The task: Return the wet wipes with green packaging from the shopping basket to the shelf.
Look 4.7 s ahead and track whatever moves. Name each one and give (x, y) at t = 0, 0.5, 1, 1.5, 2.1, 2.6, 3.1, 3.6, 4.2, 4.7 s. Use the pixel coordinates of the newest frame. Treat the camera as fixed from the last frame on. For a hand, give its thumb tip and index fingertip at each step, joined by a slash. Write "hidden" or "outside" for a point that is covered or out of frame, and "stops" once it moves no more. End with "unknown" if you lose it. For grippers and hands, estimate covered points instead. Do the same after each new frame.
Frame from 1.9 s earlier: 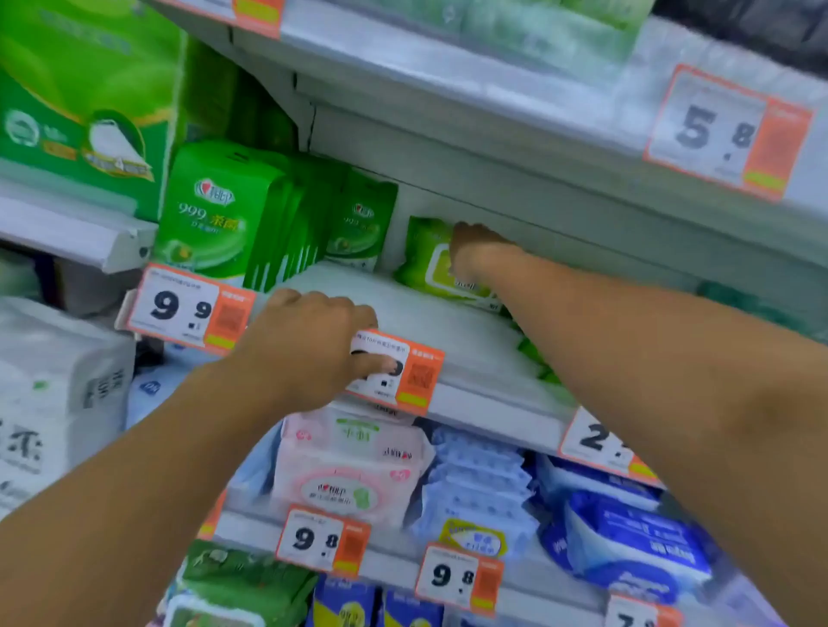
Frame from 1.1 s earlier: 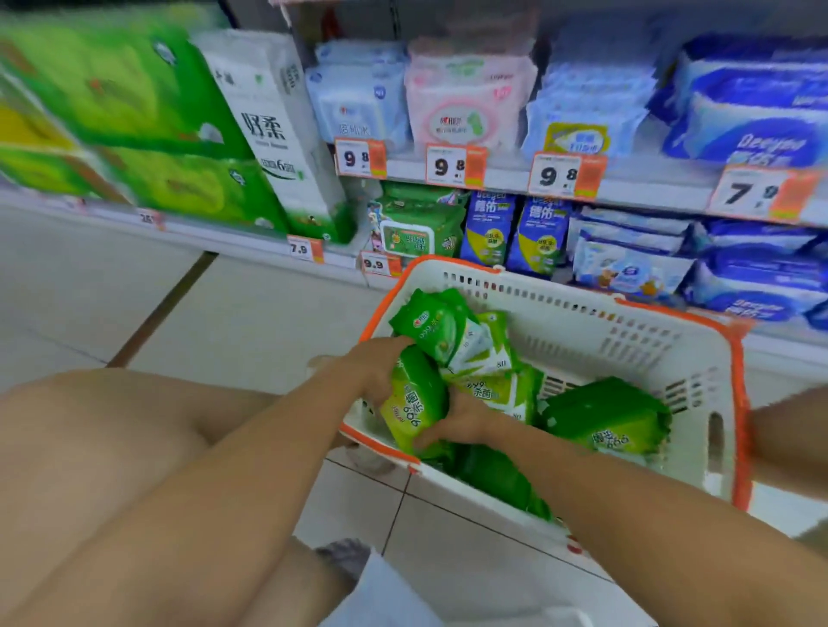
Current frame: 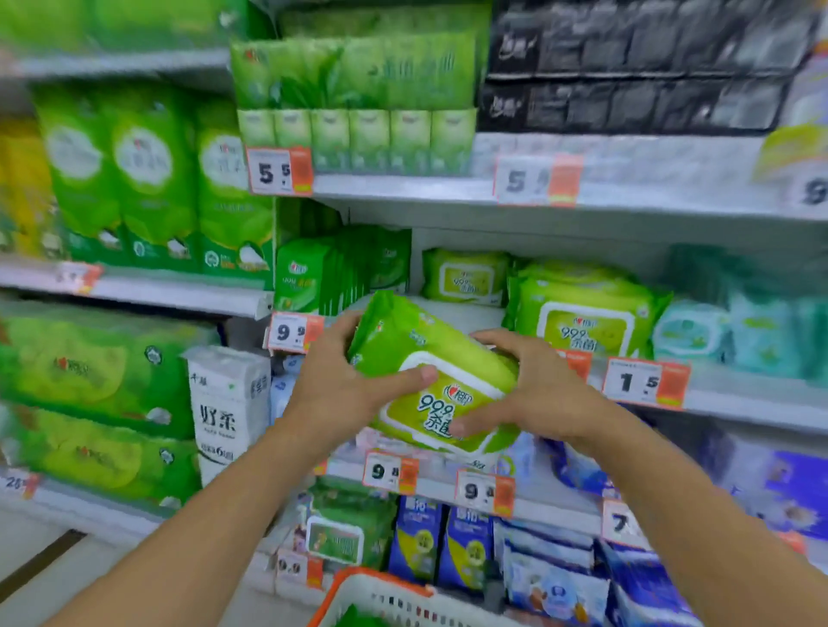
large lime-green wet wipes pack: (433, 378) (443, 298) (461, 280) hidden hidden hidden hidden (472, 299) (472, 299) hidden
large lime-green wet wipes pack: outside outside outside outside outside outside (545, 622) (470, 469) (465, 435) (440, 291)
left hand: (430, 385)/(401, 333) (425, 323)/(408, 285) (415, 320)/(411, 325) (459, 598)/(460, 569) outside outside outside/(477, 607) (418, 386)/(423, 398) (465, 430)/(477, 418) (396, 276)/(406, 303)
right hand: (450, 445)/(460, 355) (440, 317)/(440, 265) (458, 281)/(450, 260) (488, 511)/(494, 538) outside outside (579, 540)/(590, 542) (528, 417)/(520, 426) (508, 358)/(475, 377) (421, 306)/(450, 264)

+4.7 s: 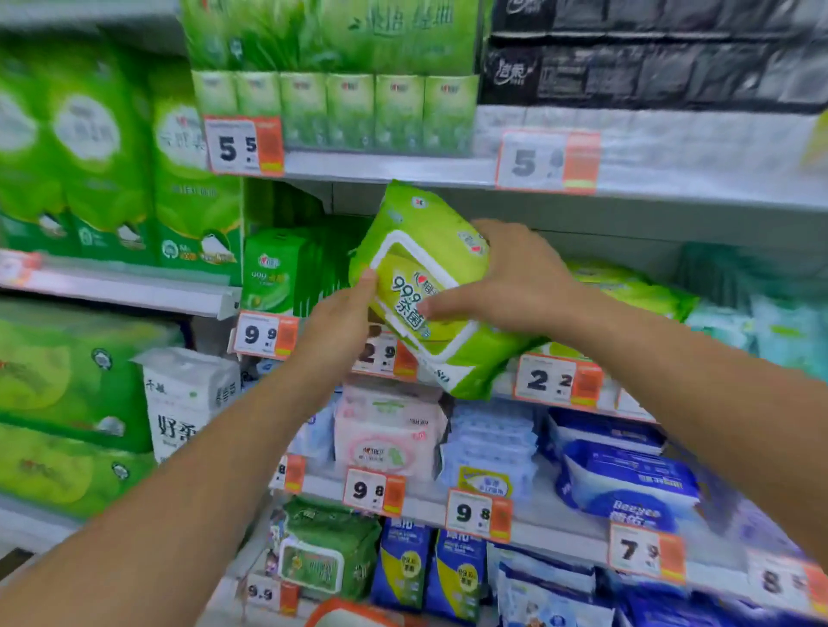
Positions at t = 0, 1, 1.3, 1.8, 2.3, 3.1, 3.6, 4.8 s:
large lime-green wet wipes pack: (433, 291) (451, 295) (451, 295) (451, 295) (451, 295) (451, 295) (451, 295) hidden
large lime-green wet wipes pack: outside outside outside outside outside outside (507, 530) hidden
left hand: (381, 271)/(393, 304) (403, 439)/(397, 397) outside outside outside outside (477, 562)/(445, 458) outside
right hand: (410, 308)/(446, 258) (437, 381)/(437, 352) outside outside outside outside (530, 531)/(527, 416) outside

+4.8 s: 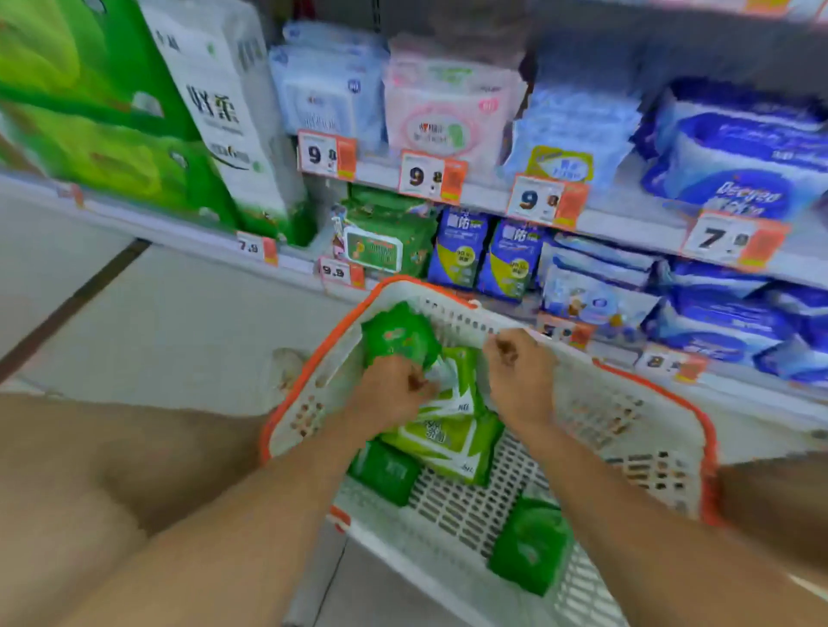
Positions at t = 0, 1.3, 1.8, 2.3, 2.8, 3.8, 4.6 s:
large lime-green wet wipes pack: (446, 442) (545, 473) (639, 251) hidden outside outside hidden
small dark-green wipes packet: (401, 339) (401, 339) (401, 339) hidden hidden hidden (411, 375)
left hand: (437, 371)/(413, 388) (518, 486)/(515, 496) (543, 226)/(555, 255) outside outside outside (416, 399)/(407, 385)
right hand: (488, 323)/(491, 337) (539, 465)/(548, 471) (683, 244)/(649, 240) outside outside outside (460, 400)/(486, 406)

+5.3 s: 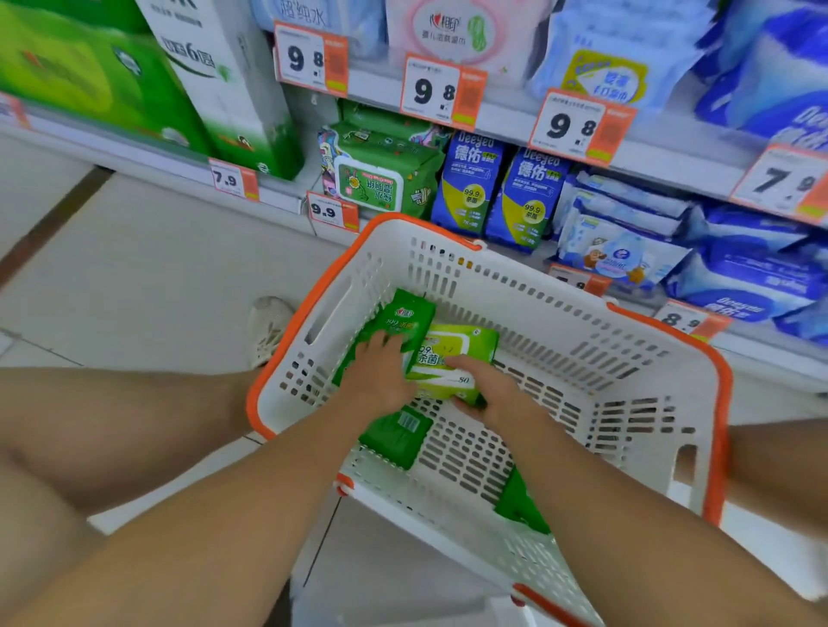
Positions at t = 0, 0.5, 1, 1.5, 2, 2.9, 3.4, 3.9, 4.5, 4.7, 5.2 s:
large lime-green wet wipes pack: (450, 361) (599, 332) hidden hidden outside hidden hidden hidden hidden hidden hidden
small dark-green wipes packet: (401, 330) (451, 378) stops
small dark-green wipes packet: (397, 434) (397, 434) (397, 434) (397, 434) (397, 434) (397, 434) (406, 423) (416, 427) (468, 365) (458, 343) (398, 322)
small dark-green wipes packet: (521, 500) (521, 500) (521, 500) (521, 500) (521, 500) (521, 500) (540, 480) (505, 445) (511, 356) (506, 345) (405, 336)
left hand: (418, 387)/(400, 332) (534, 295)/(523, 303) outside unknown
right hand: (437, 364)/(451, 369) (613, 345)/(597, 335) outside unknown

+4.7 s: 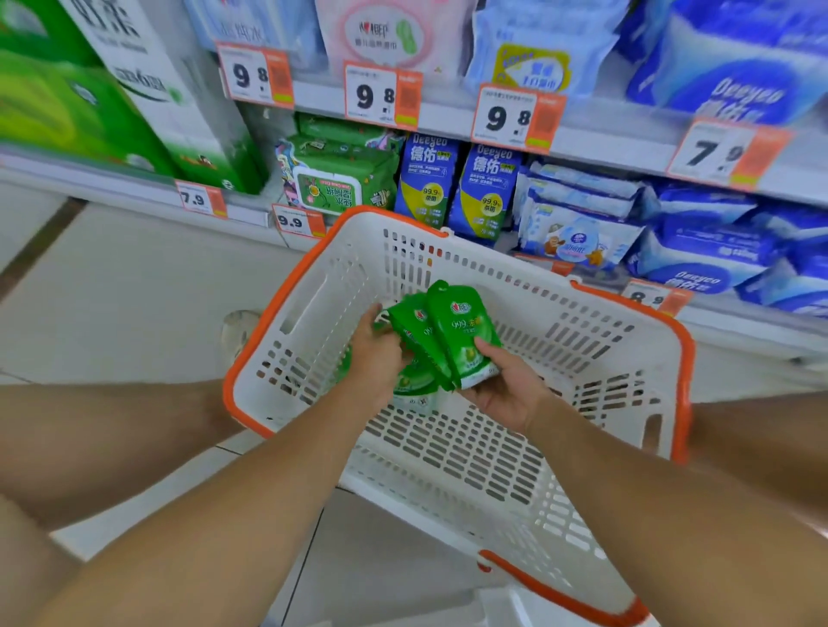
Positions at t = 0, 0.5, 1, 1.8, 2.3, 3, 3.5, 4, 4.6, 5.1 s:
small dark-green wipes packet: (417, 384) (417, 384) (393, 352) (422, 246) hidden outside outside outside outside outside
small dark-green wipes packet: (419, 336) (351, 321) (344, 345) hidden hidden hidden hidden hidden hidden hidden
small dark-green wipes packet: (463, 334) (359, 333) (351, 355) hidden hidden hidden hidden hidden hidden hidden
left hand: (407, 336)/(398, 307) (387, 325)/(344, 292) (362, 365)/(342, 334) (352, 187)/(380, 225) outside outside outside outside outside outside
right hand: (467, 343)/(451, 346) (429, 367)/(442, 379) (411, 378)/(415, 391) (417, 244)/(404, 236) outside outside outside outside outside outside

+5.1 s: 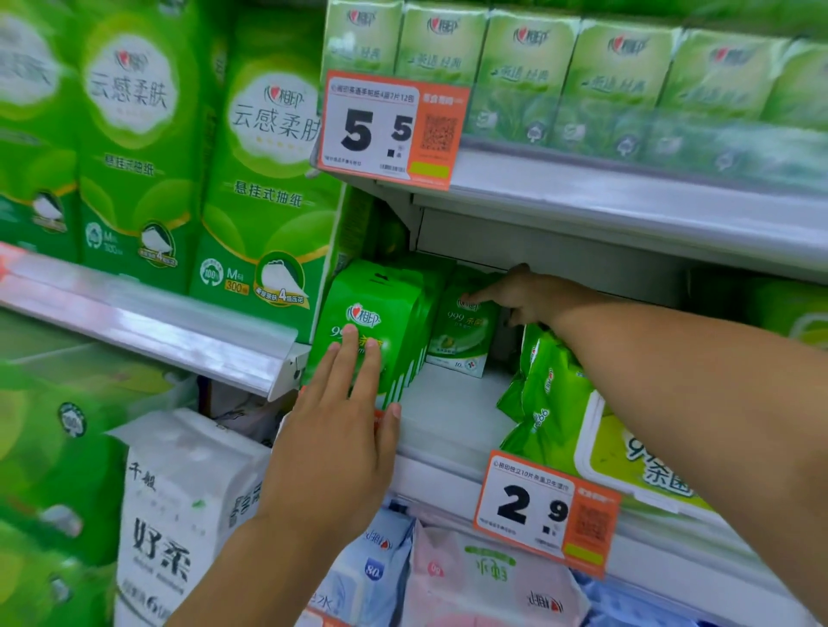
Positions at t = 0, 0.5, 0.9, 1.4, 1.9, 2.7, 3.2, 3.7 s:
small dark-green wipes packet: outside outside outside outside outside (476, 342) (460, 326) (458, 327)
left hand: (393, 407)/(374, 342) (416, 410)/(397, 345) outside outside outside (411, 405)/(390, 334) (391, 390)/(377, 325) (385, 410)/(389, 336)
right hand: (454, 301)/(503, 282) (464, 311)/(487, 264) outside outside outside (469, 333)/(488, 283) (465, 310)/(506, 286) (455, 301)/(479, 300)

